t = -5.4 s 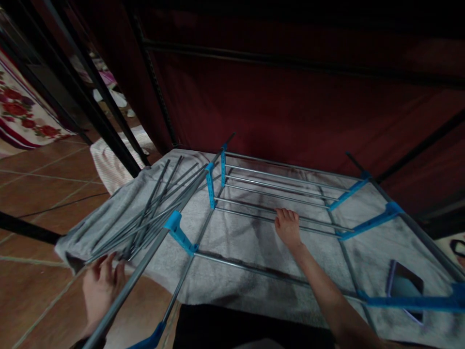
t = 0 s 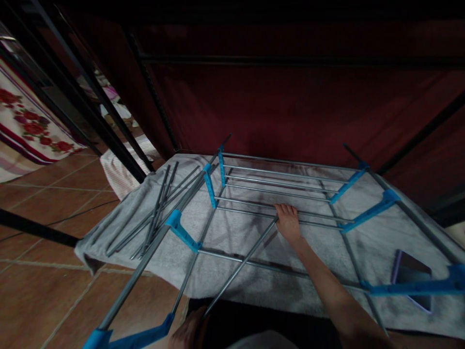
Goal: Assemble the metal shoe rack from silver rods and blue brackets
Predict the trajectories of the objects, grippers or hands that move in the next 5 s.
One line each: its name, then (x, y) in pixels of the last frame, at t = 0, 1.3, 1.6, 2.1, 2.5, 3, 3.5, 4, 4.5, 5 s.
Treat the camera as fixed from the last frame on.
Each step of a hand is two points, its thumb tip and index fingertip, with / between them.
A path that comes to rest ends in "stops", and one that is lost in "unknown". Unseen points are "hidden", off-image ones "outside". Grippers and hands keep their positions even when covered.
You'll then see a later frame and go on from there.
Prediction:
silver metal rod: (236, 271) (241, 271) (248, 266) (258, 266) (259, 256) (267, 244) (273, 237) (277, 235) (279, 235) (272, 233)
left hand: (205, 321)/(208, 309) (230, 292)/(234, 279) (240, 277)/(243, 270) (256, 275)/(258, 265) (261, 263)/(262, 254) (265, 251)/(267, 246) (270, 244)/(272, 238) (272, 242)/(274, 236) (275, 241)/(276, 236) (267, 239)/(270, 234)
right hand: (281, 217)/(274, 208) (289, 223)/(280, 207) (294, 225)/(285, 208) (299, 227)/(290, 209) stops

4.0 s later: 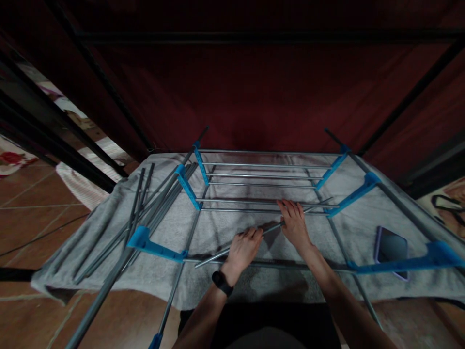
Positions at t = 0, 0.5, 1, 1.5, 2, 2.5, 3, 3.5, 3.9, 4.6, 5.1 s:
silver metal rod: (266, 231) (268, 231) (260, 230) (260, 230) (261, 226) (261, 219) (267, 217) (271, 214) (269, 214) (266, 216) (263, 218)
left hand: (260, 239)/(262, 233) (263, 238)/(265, 232) (255, 238)/(258, 232) (254, 238)/(257, 233) (255, 233)/(257, 228) (256, 225)/(257, 220) (264, 222)/(265, 217) (268, 220)/(269, 216) (266, 220)/(268, 216) (258, 222)/(260, 217) (253, 225)/(254, 220)
right hand: (286, 221)/(277, 202) (286, 221)/(278, 202) (286, 222)/(278, 202) (284, 221)/(278, 202) (285, 220)/(277, 203) (284, 213)/(276, 202) (292, 211)/(284, 202) (295, 211)/(287, 202) (294, 212)/(287, 201) (285, 210)/(281, 201) (283, 213)/(276, 202)

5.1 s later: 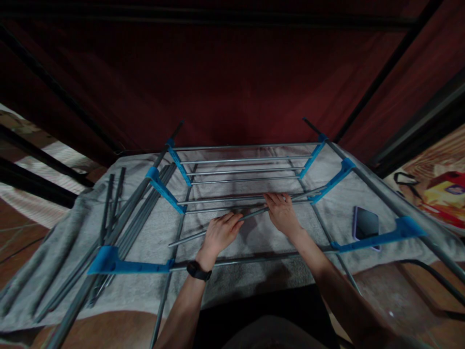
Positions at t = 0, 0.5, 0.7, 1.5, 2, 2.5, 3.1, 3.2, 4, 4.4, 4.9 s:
silver metal rod: (251, 214) (250, 213) (251, 212) (251, 210) (251, 209) (247, 204) (245, 195) (247, 194) (250, 192) stops
left hand: (241, 223)/(242, 217) (242, 221)/(243, 215) (242, 220)/(243, 215) (241, 219)/(243, 213) (242, 218)/(243, 213) (240, 211)/(242, 206) (213, 204)/(212, 190) (195, 205)/(186, 191) unknown
right hand: (269, 207)/(262, 196) (270, 205)/(264, 196) (270, 204)/(264, 195) (272, 203)/(265, 194) (271, 203)/(264, 195) (266, 202)/(260, 192) (254, 199)/(249, 191) (254, 198)/(248, 191) stops

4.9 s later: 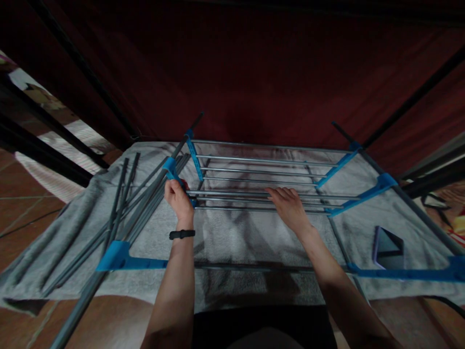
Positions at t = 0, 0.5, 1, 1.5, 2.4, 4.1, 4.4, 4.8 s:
left hand: (173, 181)/(183, 187) (186, 172)/(185, 187) (186, 172)/(184, 186) (185, 172)/(182, 187) (169, 181)/(180, 190) (165, 180)/(177, 193) stops
right hand: (270, 199)/(266, 191) (270, 199)/(266, 191) (265, 200)/(260, 191) (218, 199)/(209, 193) (183, 193)/(185, 185) (179, 190)/(183, 189) (187, 189)/(182, 188) (186, 190)/(182, 188)

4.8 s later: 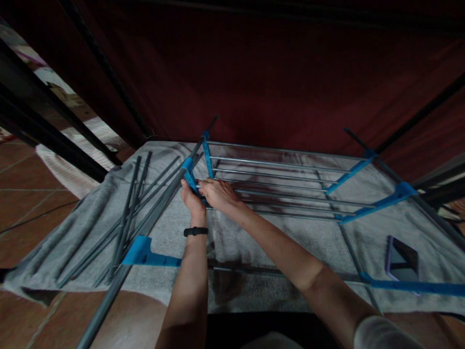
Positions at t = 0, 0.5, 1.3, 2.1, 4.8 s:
left hand: (181, 179)/(190, 192) (181, 180)/(195, 186) (182, 180)/(199, 184) unknown
right hand: (201, 189)/(196, 187) (201, 190)/(198, 190) (213, 193)/(210, 186) (279, 199)/(279, 196) (285, 198)/(280, 197)

